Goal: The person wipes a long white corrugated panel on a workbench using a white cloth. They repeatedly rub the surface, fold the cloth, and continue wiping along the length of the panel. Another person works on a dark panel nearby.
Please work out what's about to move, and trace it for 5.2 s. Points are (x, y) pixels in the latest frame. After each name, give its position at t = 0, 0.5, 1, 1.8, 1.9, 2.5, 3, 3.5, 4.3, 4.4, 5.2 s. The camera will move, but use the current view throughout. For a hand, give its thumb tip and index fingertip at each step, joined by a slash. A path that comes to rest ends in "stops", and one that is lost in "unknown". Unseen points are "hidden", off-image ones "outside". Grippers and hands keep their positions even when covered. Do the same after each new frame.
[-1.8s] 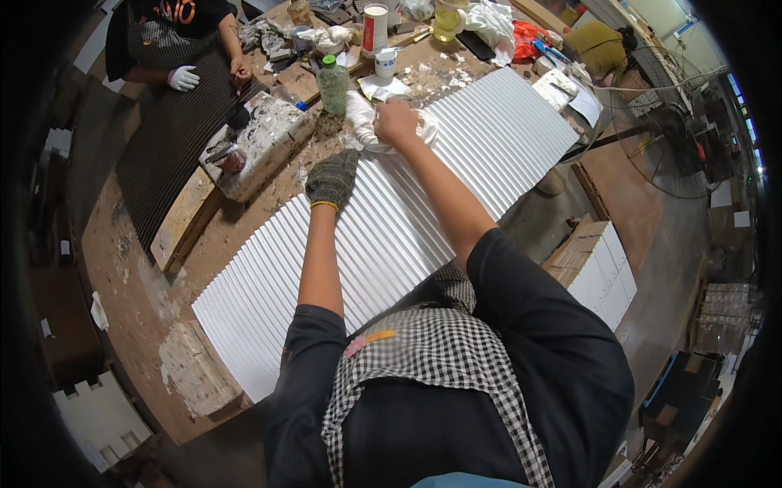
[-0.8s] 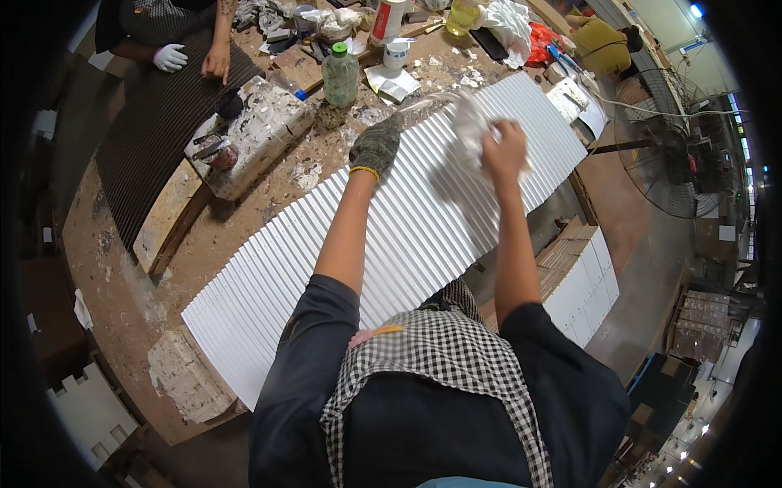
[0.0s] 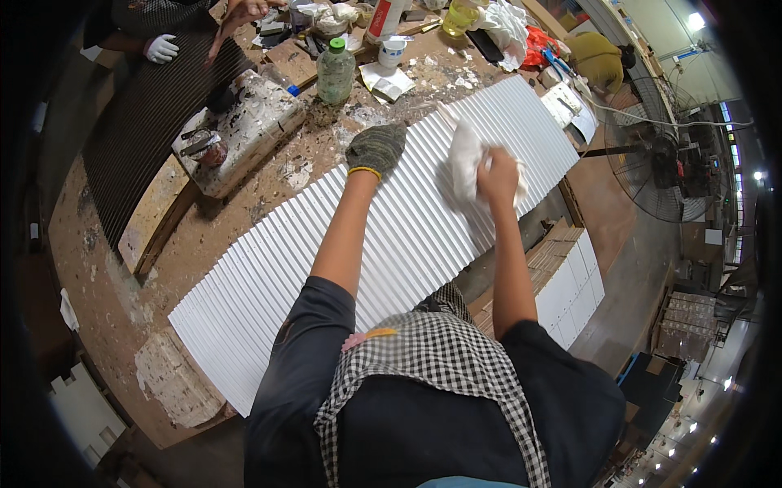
white wiping cloth: (477, 165) (435, 109) (441, 138) (434, 129) (438, 138) (455, 122) (445, 127) (493, 166) (470, 116) (459, 101) (488, 94)
right hand: (477, 162)/(480, 150) (433, 92)/(436, 85) (435, 124)/(440, 120) (428, 115)/(431, 112) (437, 132)/(439, 128) (469, 119)/(474, 106) (451, 121)/(453, 114) (493, 167)/(498, 155) (470, 114)/(472, 101) (460, 94)/(462, 89) (492, 87)/(494, 81)

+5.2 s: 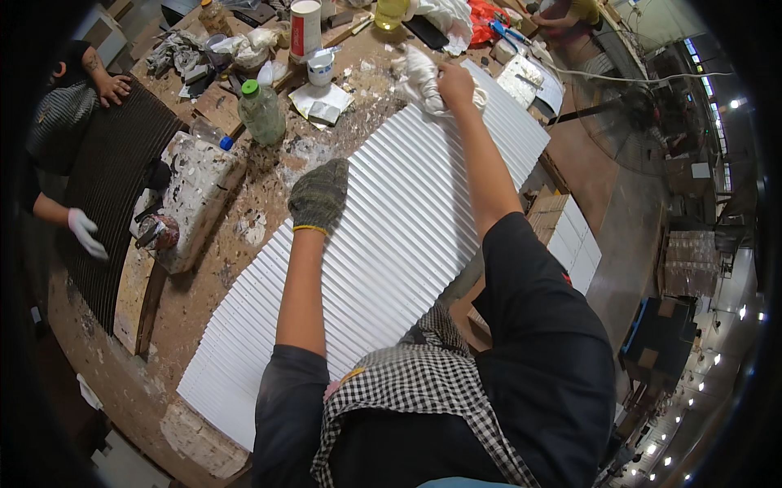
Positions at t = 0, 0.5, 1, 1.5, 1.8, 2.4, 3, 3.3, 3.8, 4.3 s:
white wiping cloth: (434, 85) (479, 110) (475, 132) (437, 82) (465, 125) (469, 159) (453, 147) (388, 98) (522, 242) (446, 217)
left hand: (344, 169)/(337, 164) (346, 170)/(337, 169) (342, 174)/(336, 169) (342, 168)/(335, 165) (344, 172)/(337, 170) (345, 173)/(339, 171) (344, 167)/(338, 164) (341, 172)/(337, 162) (338, 166)/(329, 160) (301, 165)/(300, 146)
right hand: (436, 77)/(438, 70) (482, 120)/(486, 113) (484, 125)/(485, 112) (452, 76)/(456, 70) (476, 128)/(479, 116) (480, 162)/(483, 149) (470, 155)/(472, 140) (401, 92)/(402, 90) (526, 244)/(526, 234) (437, 200)/(436, 179)

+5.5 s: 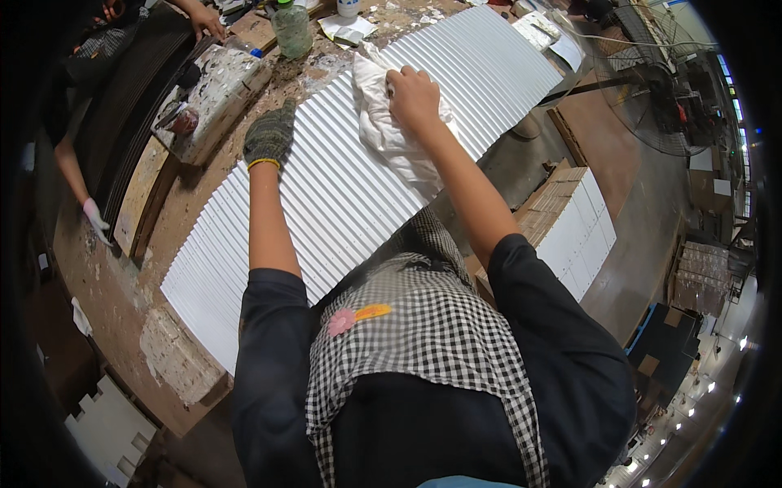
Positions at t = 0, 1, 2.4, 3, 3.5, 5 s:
white wiping cloth: (396, 122) (449, 317) (279, 317) (279, 315) (388, 227) (401, 219)
left hand: (291, 106)/(282, 117) (426, 305)/(431, 289) (242, 329)/(215, 302) (224, 325)/(209, 308) (274, 171)/(268, 143) (309, 104)/(306, 93)
right hand: (399, 96)/(394, 84) (462, 314)/(460, 294) (258, 299)/(274, 283) (267, 303)/(275, 286) (402, 194)/(408, 174) (411, 177)/(413, 159)

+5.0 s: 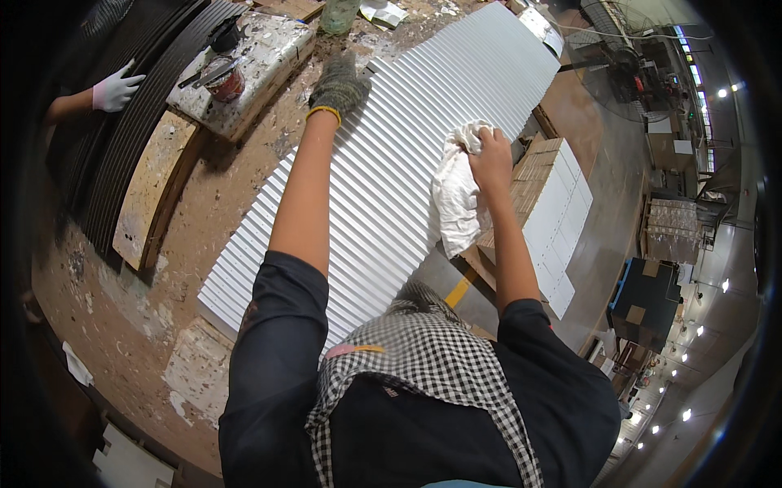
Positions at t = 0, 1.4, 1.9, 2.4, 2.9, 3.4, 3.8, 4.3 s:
white wiping cloth: (462, 185) (389, 141) (390, 153) (470, 335) (461, 308) (475, 259) (564, 167) (541, 89)
left hand: (368, 77)/(356, 68) (369, 73)/(368, 69) (360, 85)/(367, 74) (363, 70)/(354, 65) (334, 76)/(323, 77) (309, 83)/(302, 83) (381, 58)/(366, 44) (482, 30)/(453, 18)
right hand: (469, 148)/(473, 133) (401, 99)/(398, 80) (403, 100)/(401, 89) (479, 299)/(488, 289) (455, 307)/(461, 298) (473, 245)/(477, 236) (557, 140)/(559, 133) (529, 57)/(529, 50)

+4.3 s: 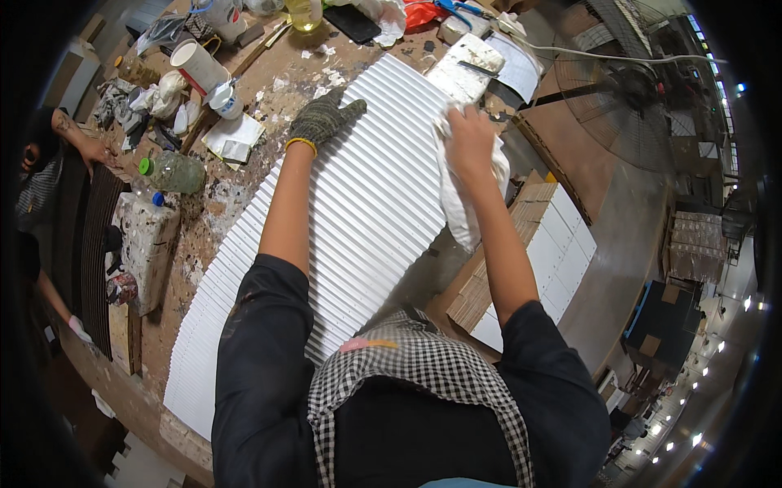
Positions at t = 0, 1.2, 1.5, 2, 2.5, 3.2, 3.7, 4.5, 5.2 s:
white wiping cloth: (466, 181) (418, 177) (409, 179) (468, 162) (524, 249) (314, 129) (324, 169) (396, 237) (482, 216)
white ribbed stack of panels: (299, 256) (299, 256) (299, 256) (299, 256) (299, 256) (299, 256) (299, 256) (299, 256) (282, 245)
left hand: (365, 106)/(338, 90) (357, 99)/(339, 90) (344, 96)/(338, 89) (341, 97)/(335, 89) (295, 103)/(303, 87) (275, 143)/(275, 121) (287, 144)/(290, 126) (284, 135)/(282, 141) (493, 151)/(475, 140)
right hand: (447, 127)/(447, 116) (400, 111)/(398, 96) (407, 116)/(404, 99) (461, 120)/(477, 107) (518, 211)/(521, 195) (300, 90)/(296, 76) (315, 141)/(305, 126) (383, 210)/(379, 187) (485, 205)/(488, 199)

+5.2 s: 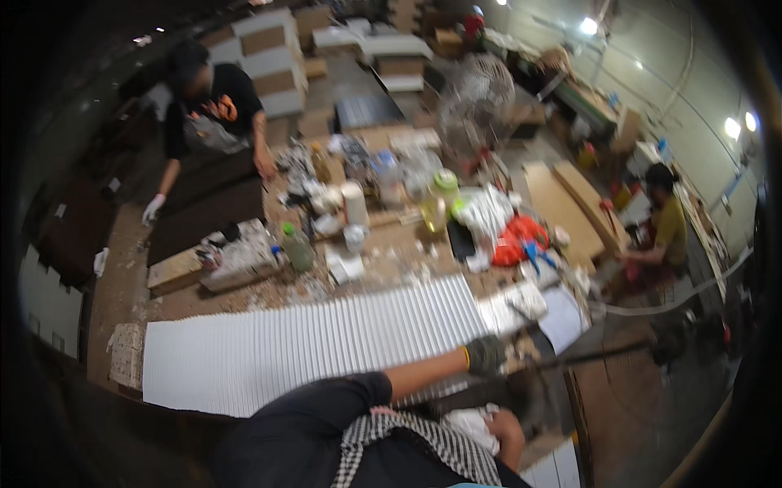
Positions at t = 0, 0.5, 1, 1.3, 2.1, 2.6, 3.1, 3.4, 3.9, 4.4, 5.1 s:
white wiping cloth: (472, 427) (455, 391) (476, 367) (474, 368) (418, 388) (421, 391) (418, 393) (415, 391) (417, 390) (409, 384) (431, 329)
white ribbed stack of panels: (318, 348) (283, 356) (275, 365) (262, 362) (246, 356) (224, 361) (222, 363) (230, 363) (230, 366) (250, 360) (260, 362)
left hand: (500, 375)/(492, 363) (450, 377)/(442, 372) (450, 369)/(443, 366) (447, 371)/(446, 367) (183, 393)/(178, 381) (147, 383)/(133, 387) (143, 390)/(131, 394) (172, 390)/(166, 388) (152, 387)/(145, 383) (206, 415)/(196, 414) (343, 450)/(323, 443)
right hand: (478, 418)/(486, 418) (455, 359)/(455, 348) (461, 362)/(457, 355) (446, 362)/(441, 353) (399, 347)/(402, 351) (385, 354)/(414, 358) (384, 354)/(414, 357) (381, 354)/(413, 358) (380, 355)/(411, 359) (393, 342)/(404, 326) (354, 313)/(342, 305)

